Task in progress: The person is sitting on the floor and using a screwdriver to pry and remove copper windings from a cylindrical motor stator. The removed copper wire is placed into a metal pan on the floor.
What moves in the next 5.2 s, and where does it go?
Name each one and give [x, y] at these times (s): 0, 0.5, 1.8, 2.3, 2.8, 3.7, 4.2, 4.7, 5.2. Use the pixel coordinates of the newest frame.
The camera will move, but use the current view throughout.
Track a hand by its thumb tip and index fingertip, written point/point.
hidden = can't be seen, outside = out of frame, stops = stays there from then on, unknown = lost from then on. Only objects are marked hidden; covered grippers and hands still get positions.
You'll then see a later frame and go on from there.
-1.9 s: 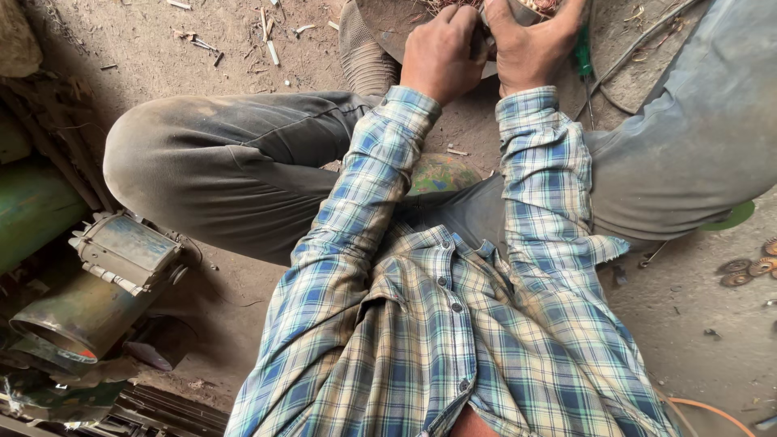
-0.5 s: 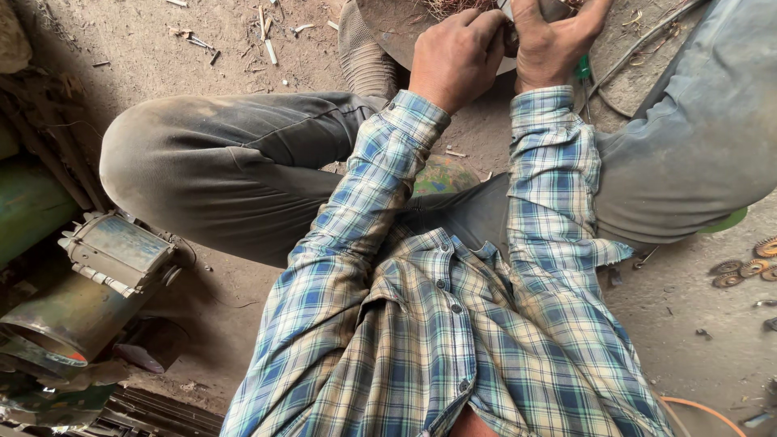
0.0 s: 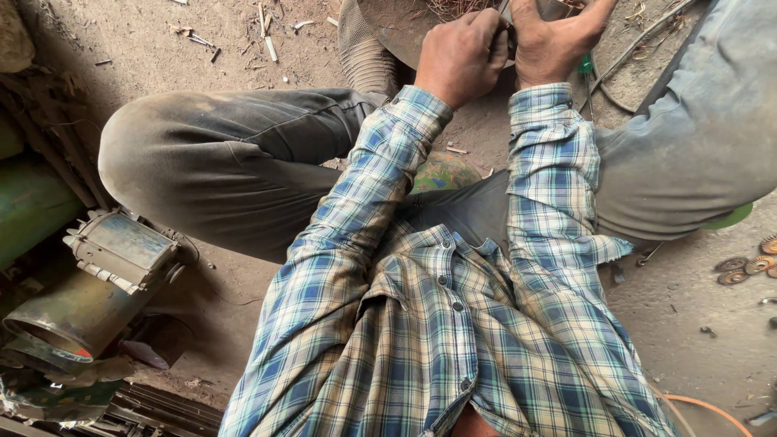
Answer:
cylindrical motor stator with copper windings: [532, 12] [524, 21] hidden hidden hidden outside outside [504, 54] [529, 7]
left hand: [505, 31]/[494, 30] [503, 20]/[499, 7] unknown

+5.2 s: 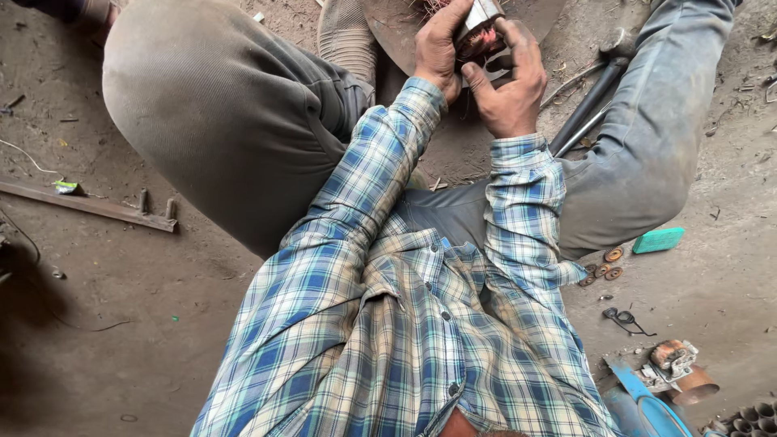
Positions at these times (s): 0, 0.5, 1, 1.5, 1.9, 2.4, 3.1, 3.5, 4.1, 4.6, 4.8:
cylindrical motor stator with copper windings: [478, 27] [479, 27] [461, 21] [482, 19] [503, 18] [523, 30] [510, 22] [506, 20] outside [588, 6] [575, 17]
green-handled screwdriver: [542, 91] [542, 91] [542, 91] [542, 91] [542, 91] [542, 91] [542, 91] [529, 83] [623, 114] outside outside
left hand: outside outside [508, 8]/[485, 3] unknown
right hand: [478, 65]/[510, 29] [522, 35]/[509, 31] [512, 45]/[516, 39] [518, 51]/[514, 55] [518, 58]/[508, 54] [542, 62]/[533, 34] [528, 86]/[537, 84] [518, 102]/[538, 96] [655, 113]/[672, 92] outside outside

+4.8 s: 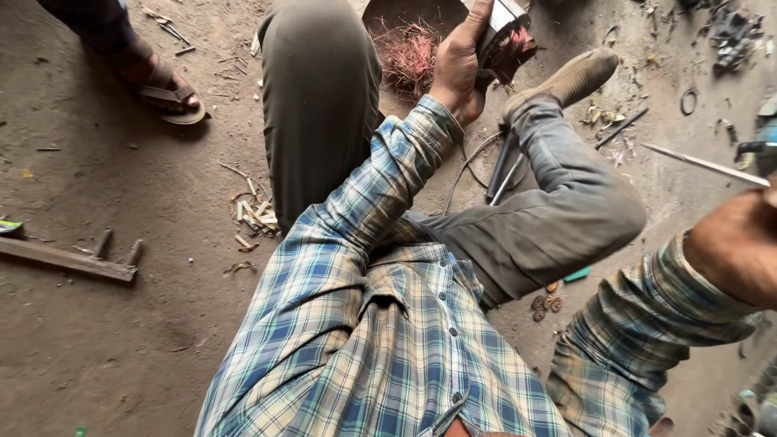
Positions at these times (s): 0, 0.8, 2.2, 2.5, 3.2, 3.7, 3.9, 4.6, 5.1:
cylindrical motor stator with copper windings: [505, 34] [496, 96] [509, 139] [515, 140] [499, 140] [490, 143] [488, 142] [486, 133] [487, 132]
green-handled screwdriver: [759, 181] [616, 188] [530, 200] [536, 197] [515, 191] [515, 192] [523, 185] [584, 210] [604, 182]
left hand: outside/[510, 15] [485, 61]/[512, 66] [502, 110]/[515, 115] [515, 115]/[521, 117] [491, 104]/[499, 129] [479, 110]/[495, 136] [478, 122]/[484, 146] [495, 143]/[479, 144] [500, 140]/[479, 143]
right hand: outside [638, 204]/[647, 203] [536, 199]/[549, 190] [531, 206]/[526, 196] [517, 197]/[515, 185] [509, 192]/[508, 179] [510, 197]/[518, 186] [583, 199]/[596, 191] [605, 195]/[612, 177]

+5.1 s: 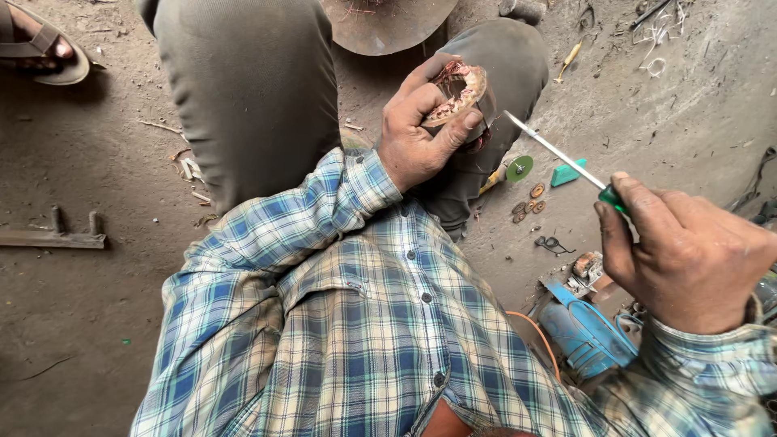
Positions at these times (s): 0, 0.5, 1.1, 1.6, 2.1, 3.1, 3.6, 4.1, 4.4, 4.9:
cylindrical motor stator with copper windings: [456, 103] [457, 102] [454, 101] [464, 105] [456, 110] [452, 106] [451, 106] [441, 111] [437, 114] [438, 117]
green-handled screwdriver: [605, 191] [592, 191] [588, 159] [554, 194] [568, 159] [577, 169] [565, 162] [535, 154] [544, 152] [505, 154]
left hand: [472, 121]/[449, 115] [475, 118]/[449, 116] [475, 113]/[445, 114] [485, 128]/[454, 114] [465, 116]/[435, 119] [465, 116]/[434, 114] [463, 118]/[432, 114] [451, 105]/[439, 105] [459, 106]/[450, 98] [440, 77]/[432, 114]
right hand: [603, 206]/[616, 186] [599, 207]/[608, 181] [592, 182]/[598, 157] [583, 204]/[584, 180] [574, 168]/[572, 150] [578, 185]/[587, 160] [564, 174]/[569, 151] [546, 161]/[548, 145] [538, 165]/[542, 147] [508, 163]/[513, 140]

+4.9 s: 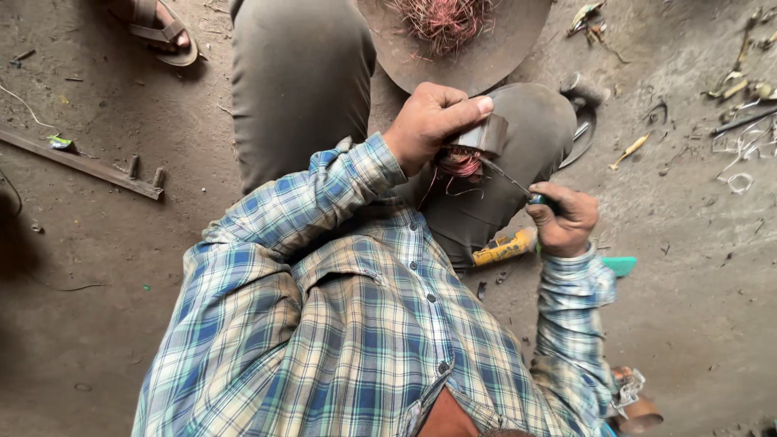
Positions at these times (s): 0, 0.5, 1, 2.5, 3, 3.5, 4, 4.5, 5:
cylindrical motor stator with copper windings: [475, 138] [483, 141] [482, 127] [512, 135] [511, 128] [512, 130] [512, 126] [514, 132] [499, 87]
green-handled screwdriver: [529, 194] [530, 189] [528, 166] [557, 191] [541, 168] [573, 167] [572, 169] [550, 209] [547, 227]
left hand: [484, 103]/[470, 136] [488, 88]/[495, 123] [475, 71]/[502, 108] [529, 142]/[501, 136] [526, 138]/[494, 130] [525, 109]/[498, 132] [531, 113]/[516, 113] [531, 111]/[505, 125] [500, 60]/[492, 92]
right hand: [530, 202]/[540, 184] [512, 199]/[531, 179] [528, 176]/[548, 161] [521, 176]/[535, 175] [525, 171]/[534, 172] [546, 160]/[549, 158] [556, 165]/[555, 160] [524, 193]/[528, 189] [514, 229]/[516, 228]

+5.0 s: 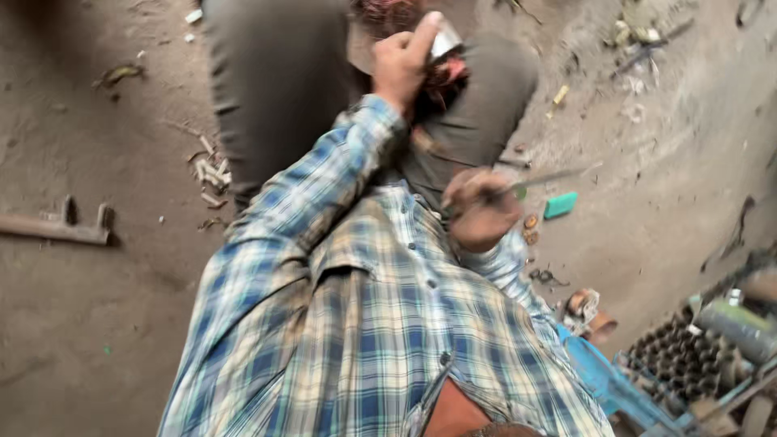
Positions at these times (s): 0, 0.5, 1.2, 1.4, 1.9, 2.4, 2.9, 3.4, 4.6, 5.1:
cylindrical motor stator with copper windings: [439, 58] [403, 22] [443, 4] [471, 40] [492, 97] [491, 121] [475, 128] [477, 130] [503, 125] [504, 134]
green-handled screwdriver: [512, 189] [566, 93] [553, 62] [555, 130] [546, 177] [526, 190] [505, 184] [501, 185] [555, 219] [591, 218]
left hand: [435, 30]/[433, 64] outside outside outside [501, 69]/[512, 63] [497, 91]/[518, 93] [475, 91]/[500, 97] [474, 90]/[493, 108] [503, 162]/[516, 57] [487, 173]/[522, 77]
right hand: [481, 198]/[484, 196] [562, 49]/[564, 49] [541, 46]/[545, 32] [537, 129]/[540, 111] [549, 196]/[561, 179] [515, 196]/[520, 181] [499, 180]/[508, 172] [484, 189]/[486, 183] [534, 221]/[555, 204] [595, 255]/[620, 247]

